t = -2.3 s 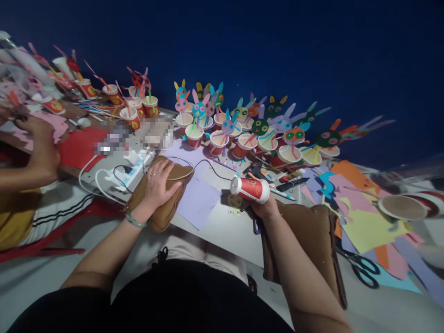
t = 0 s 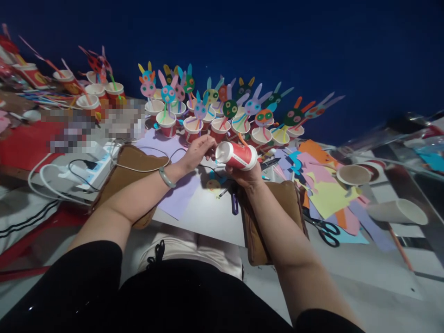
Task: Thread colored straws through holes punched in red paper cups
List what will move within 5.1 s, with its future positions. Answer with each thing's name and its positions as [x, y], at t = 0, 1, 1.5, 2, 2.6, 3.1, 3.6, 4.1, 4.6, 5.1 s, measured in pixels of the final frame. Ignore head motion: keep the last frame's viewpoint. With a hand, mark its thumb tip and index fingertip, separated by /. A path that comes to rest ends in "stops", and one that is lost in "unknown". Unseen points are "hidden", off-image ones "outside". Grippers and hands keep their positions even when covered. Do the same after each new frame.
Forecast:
red paper cup: [237, 155] [234, 158] [233, 159] [232, 161] [233, 163] [232, 162] [231, 162] [231, 164] [230, 164] [231, 160]
orange bendy straw: [241, 140] [235, 141] [233, 143] [232, 145] [234, 147] [233, 147] [231, 149] [232, 150] [230, 150] [233, 145]
left hand: [217, 135]/[215, 146] [223, 155]/[218, 152] [220, 158]/[217, 155] [219, 162]/[217, 157] [217, 164]/[219, 159] [217, 162]/[219, 159] [216, 164]/[218, 161] [216, 166]/[218, 160] [215, 166]/[218, 158] [216, 147]/[220, 151]
right hand: [245, 145]/[232, 147] [237, 147]/[227, 150] [234, 150]/[227, 153] [235, 151]/[226, 155] [234, 151]/[225, 158] [232, 154]/[227, 159] [235, 152]/[227, 157] [232, 156]/[227, 160] [229, 156]/[224, 158] [231, 153]/[227, 153]

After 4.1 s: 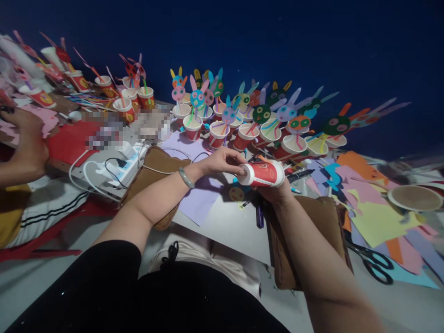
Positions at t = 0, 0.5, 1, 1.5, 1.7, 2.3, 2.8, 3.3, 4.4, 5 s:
red paper cup: [262, 174] [261, 174] [260, 169] [261, 169] [258, 168] [241, 176] [246, 164] [250, 165] [245, 166] [244, 167]
orange bendy straw: [263, 159] [261, 159] [264, 153] [264, 153] [259, 153] [251, 173] [255, 153] [246, 152] [237, 153] [235, 156]
left hand: [246, 175]/[245, 168] [245, 174]/[246, 166] [244, 154]/[247, 158] [248, 166]/[246, 161] [242, 164]/[246, 159] [240, 190]/[255, 171] [246, 181]/[252, 156] [247, 178]/[253, 152] [248, 158]/[239, 154] [248, 165]/[242, 161]
right hand: [264, 165]/[256, 169] [260, 165]/[253, 167] [262, 162]/[255, 161] [262, 161]/[254, 161] [256, 164]/[251, 162] [238, 176]/[236, 179] [254, 169]/[249, 162] [237, 176]/[257, 150] [238, 173]/[249, 155] [236, 174]/[246, 155]

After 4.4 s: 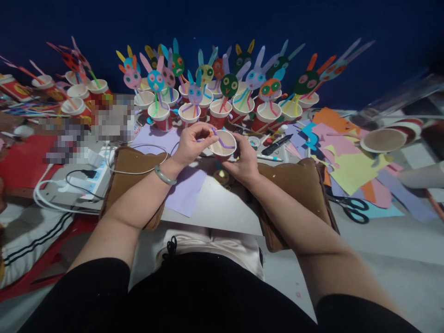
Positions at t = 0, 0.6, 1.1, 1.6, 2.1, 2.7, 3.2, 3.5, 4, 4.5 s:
purple bendy straw: [221, 142] [219, 143] [214, 142] [212, 142] [219, 141] [219, 143] [216, 143] [218, 140] [216, 146] [211, 139]
orange bendy straw: [210, 135] [209, 139] [207, 141] [204, 142] [210, 134] [210, 135] [210, 136] [210, 136] [210, 146] [203, 137]
left hand: [221, 137]/[214, 135] [223, 145]/[218, 142] [224, 152]/[221, 132] [225, 154]/[224, 134] [220, 139]/[215, 132] [217, 131]/[215, 131] [216, 129]/[216, 131] [221, 146]/[217, 129] [222, 152]/[222, 142] [222, 144]/[214, 135]
right hand: [217, 156]/[224, 134] [215, 157]/[222, 135] [215, 159]/[219, 137] [213, 162]/[217, 139] [212, 159]/[223, 134] [213, 157]/[222, 135] [213, 157]/[221, 135] [212, 157]/[221, 135] [211, 161]/[216, 139] [226, 144]/[224, 141]

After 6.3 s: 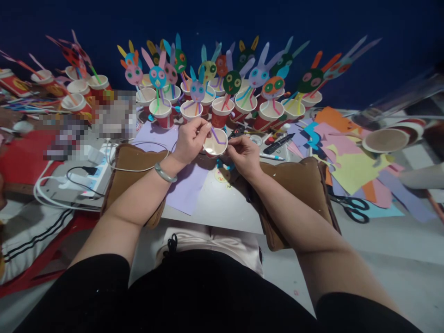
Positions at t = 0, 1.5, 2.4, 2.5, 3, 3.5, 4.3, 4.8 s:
red paper cup: [215, 144] [222, 157] stops
purple bendy straw: [216, 137] [224, 143] [221, 144] [222, 145] [226, 145] [226, 145] [226, 150] [226, 150]
orange bendy straw: hidden [212, 153] [216, 144] [217, 145] [223, 148] stops
left hand: [212, 122]/[209, 131] [224, 136]/[218, 142] [223, 131]/[218, 136] [225, 133]/[221, 138] [229, 143]/[224, 138] [228, 142]/[223, 139] stops
right hand: [226, 146]/[229, 145] [230, 136]/[234, 140] [226, 140]/[228, 143] [223, 143]/[227, 143] stops

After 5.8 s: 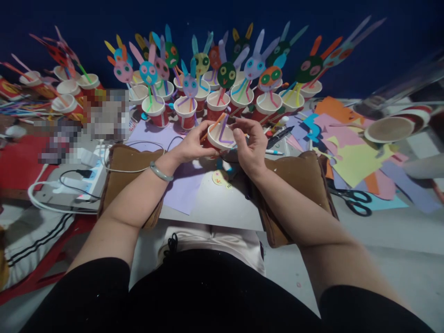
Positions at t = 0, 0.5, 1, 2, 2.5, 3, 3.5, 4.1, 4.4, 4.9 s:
red paper cup: [221, 138] [214, 134] [214, 134] [215, 135] [210, 144] [208, 147] [209, 150] [211, 151] [215, 148] [229, 130]
purple bendy straw: [222, 130] [212, 125] [212, 125] [218, 128] [209, 138] [210, 139] [207, 137] [214, 143] [219, 139] [241, 121]
orange bendy straw: [216, 124] [203, 118] [202, 117] [208, 124] [198, 136] [199, 137] [198, 134] [205, 139] [216, 132] [236, 118]
left hand: [220, 154]/[221, 126] [216, 148]/[216, 118] [215, 149]/[216, 117] [219, 156]/[217, 114] [220, 160]/[220, 130] [219, 151]/[220, 133] [218, 143]/[219, 137] [218, 149]/[221, 129] [219, 145]/[212, 125] [219, 143]/[207, 125]
right hand: [235, 130]/[234, 122] [229, 135]/[228, 130] [230, 132]/[230, 132] [235, 133]/[234, 135] [229, 137]/[228, 140] [231, 135]/[231, 137] [222, 139]/[230, 141] [211, 148]/[221, 143] [218, 141]/[223, 141] [238, 130]/[239, 123]

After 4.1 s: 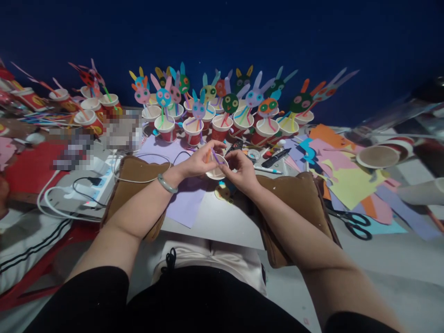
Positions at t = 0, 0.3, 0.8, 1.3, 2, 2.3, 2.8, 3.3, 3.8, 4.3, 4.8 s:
red paper cup: [216, 167] [220, 165] [232, 150] [230, 153] [230, 153] [221, 159] [220, 164] [223, 165] [223, 168] [222, 164] [222, 161]
purple bendy straw: [218, 159] [223, 156] [244, 142] [241, 145] [242, 145] [234, 155] [231, 160] [236, 158] [236, 159] [235, 155] [236, 149]
orange bendy straw: [210, 155] [220, 150] [239, 139] [236, 143] [239, 142] [227, 152] [230, 156] [229, 155] [232, 156] [230, 151] [227, 149]
left hand: [221, 165]/[225, 147] [223, 162]/[217, 143] [223, 160]/[213, 143] [223, 156]/[215, 155] [210, 138]/[212, 140] [216, 141]/[222, 145] [216, 145]/[223, 152] [220, 151]/[227, 153] [221, 154]/[229, 155] [219, 151]/[227, 152] [217, 148]/[226, 148]
right hand: [216, 164]/[225, 160] [222, 158]/[226, 158] [241, 149]/[241, 143] [237, 152]/[239, 143] [236, 153]/[239, 143] [224, 161]/[226, 151] [218, 165]/[222, 154] [223, 162]/[227, 159] [222, 164]/[229, 160] [225, 162]/[230, 144] [223, 160]/[224, 156]

